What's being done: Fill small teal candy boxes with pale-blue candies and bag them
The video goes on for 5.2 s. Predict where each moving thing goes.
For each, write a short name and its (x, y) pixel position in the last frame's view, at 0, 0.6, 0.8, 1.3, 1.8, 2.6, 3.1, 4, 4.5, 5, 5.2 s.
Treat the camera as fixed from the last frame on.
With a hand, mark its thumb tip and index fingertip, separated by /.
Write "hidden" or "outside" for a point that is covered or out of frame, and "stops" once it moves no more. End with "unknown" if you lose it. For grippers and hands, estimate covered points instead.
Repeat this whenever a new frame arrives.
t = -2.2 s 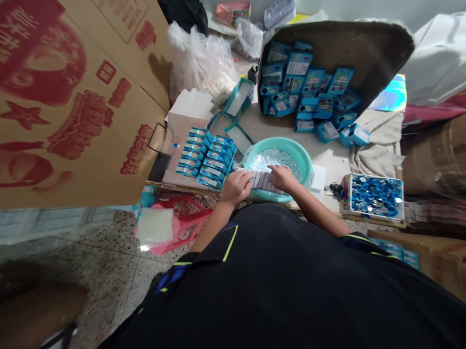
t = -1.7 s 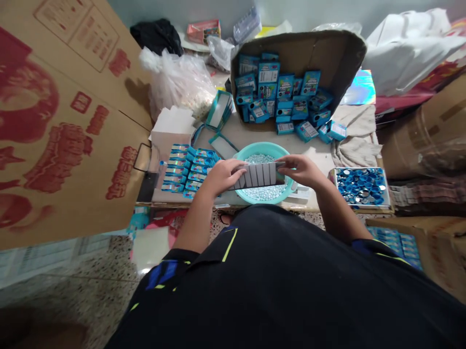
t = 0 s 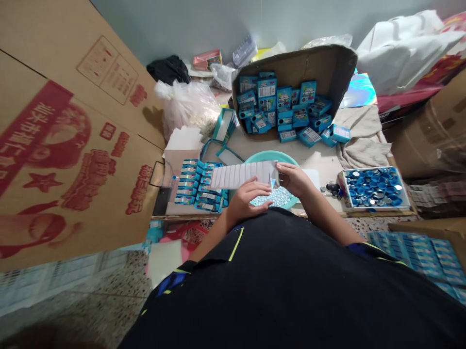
narrow silver sticker strip: (243, 175) (263, 181) (274, 174) stops
small holographic sticker: hidden (218, 189) (211, 189) (193, 186) (189, 182) (206, 188) (211, 185) (214, 185) (217, 187) hidden hidden
left hand: (271, 202)/(269, 196) (208, 191)/(198, 183) (205, 191)/(197, 181) (184, 189)/(179, 185) (193, 191)/(183, 183) (202, 184)/(205, 184) (203, 182)/(207, 185) (209, 181)/(208, 180) (218, 187)/(211, 177) (220, 191)/(213, 177) (219, 191)/(211, 177)
right hand: (276, 166)/(275, 166) (266, 178)/(260, 170) (216, 193)/(213, 181) (201, 189)/(204, 180) (194, 181)/(197, 182) (209, 191)/(215, 191) (212, 186)/(214, 175) (217, 184)/(228, 182) (219, 185)/(227, 188) (222, 191)/(227, 189) (221, 188)/(226, 187)

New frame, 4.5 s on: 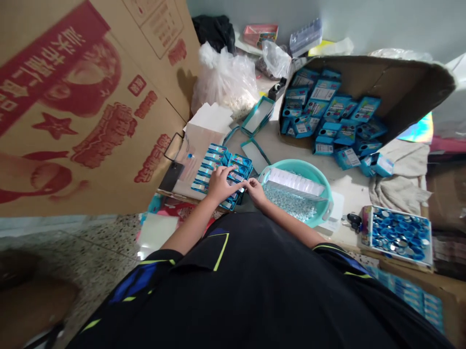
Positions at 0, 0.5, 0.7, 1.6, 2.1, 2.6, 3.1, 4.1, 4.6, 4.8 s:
large holographic sticker sheet: (194, 158) (194, 158) (194, 158) (194, 158) (192, 155) (168, 123) (233, 138) (200, 170) (195, 157) (196, 164)
left hand: (242, 182)/(236, 169) (241, 186)/(238, 170) (241, 187)/(237, 170) (204, 185)/(195, 180) (191, 180)/(193, 177) (143, 150)/(139, 141) (235, 203)/(241, 191) (178, 199)/(159, 176) (169, 197)/(152, 174) (167, 200)/(158, 179)
right hand: (243, 180)/(248, 184) (244, 188)/(248, 186) (245, 185)/(248, 184) (258, 191)/(262, 190) (265, 195)/(271, 194) (271, 192)/(279, 186) (240, 159)/(248, 157) (245, 180)/(240, 148) (244, 171)/(242, 151) (240, 170)/(235, 160)

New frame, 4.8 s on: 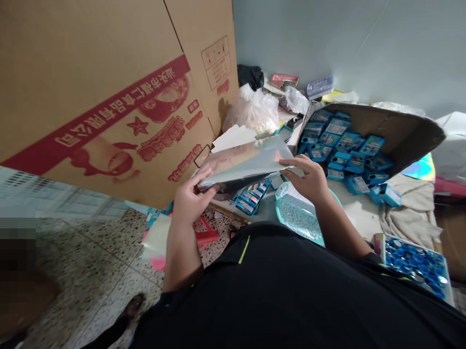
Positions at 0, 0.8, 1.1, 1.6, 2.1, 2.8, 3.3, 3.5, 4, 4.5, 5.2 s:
large holographic sticker sheet: (244, 163) (223, 211) (212, 218) (201, 214) (203, 206) (216, 185) (240, 173) (298, 157) (318, 193) stops
small holographic sticker: hidden hidden hidden hidden hidden hidden hidden (251, 179) (263, 173) (269, 175) (261, 181)
left hand: (218, 187)/(213, 171) (201, 198)/(207, 187) (199, 199)/(201, 189) (183, 207)/(176, 192) (172, 204)/(169, 202) (211, 169)/(215, 155) (253, 191)/(255, 186) (249, 179)/(247, 179) (264, 171)/(259, 169) (267, 171)/(264, 173) (258, 175)/(255, 165)
right hand: (280, 171)/(277, 163) (232, 180)/(229, 178) (215, 185)/(213, 183) (204, 188)/(203, 187) (217, 174)/(219, 174) (224, 157)/(224, 165) (280, 147)/(273, 149) (349, 158)/(342, 157) (329, 200)/(334, 189) (271, 178)/(274, 177) (267, 182)/(272, 187)

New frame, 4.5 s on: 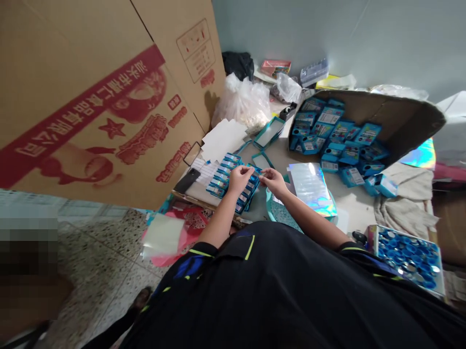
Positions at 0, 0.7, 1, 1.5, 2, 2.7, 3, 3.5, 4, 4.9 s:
large holographic sticker sheet: (312, 189) (312, 189) (312, 189) (306, 186) (308, 179) (293, 179) (285, 181) (291, 184) (306, 198) (308, 205)
small holographic sticker: hidden hidden hidden hidden hidden hidden hidden hidden (297, 171) (257, 167)
left hand: (253, 169)/(252, 171) (246, 173)/(243, 163) (240, 170)/(246, 167) (281, 184)/(286, 187) (332, 204)/(343, 204) (313, 196)/(320, 192) (313, 195)/(311, 195) (317, 207)/(321, 203) (294, 173)/(288, 173) (256, 163)/(253, 166)
right hand: (257, 176)/(262, 175) (254, 181)/(260, 185) (275, 181)/(278, 183) (324, 208)/(331, 201) (331, 210)/(333, 203) (323, 200)/(323, 196) (314, 200)/(312, 199) (329, 201)/(321, 202) (343, 219)/(342, 215) (262, 169)/(261, 169)

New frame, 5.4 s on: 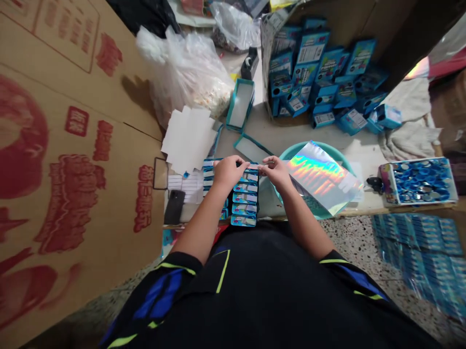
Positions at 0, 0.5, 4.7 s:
left hand: (249, 163)/(244, 167) (240, 171)/(249, 156) outside
right hand: (257, 165)/(263, 162) (259, 208)/(264, 205) (266, 314)/(254, 298)

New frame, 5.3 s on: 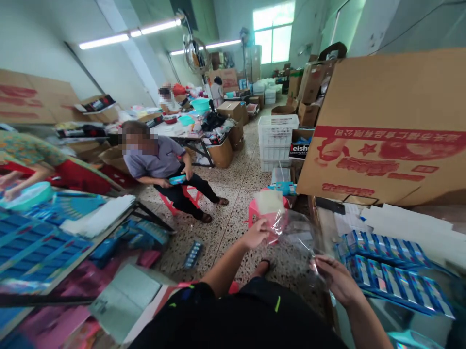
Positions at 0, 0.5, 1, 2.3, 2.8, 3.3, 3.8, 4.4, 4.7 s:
clear plastic bag: (295, 242) (280, 224) (279, 187) (350, 196) (364, 192) (375, 191) (356, 165) (352, 226) (348, 224)
left hand: (271, 232)/(273, 224) (278, 232)/(279, 229) (276, 195)/(281, 188) (328, 200)/(341, 201) (347, 207)/(363, 212) (355, 210)/(372, 214) (346, 178)/(363, 174) (352, 206)/(355, 212) (350, 213)/(360, 220)
right hand: (316, 259)/(315, 258) (282, 223)/(280, 233) (282, 191)/(281, 191) (345, 216)/(340, 210) (367, 190)/(367, 187) (393, 172)/(377, 171) (360, 186)/(358, 174) (359, 217)/(359, 211) (352, 222)/(352, 218)

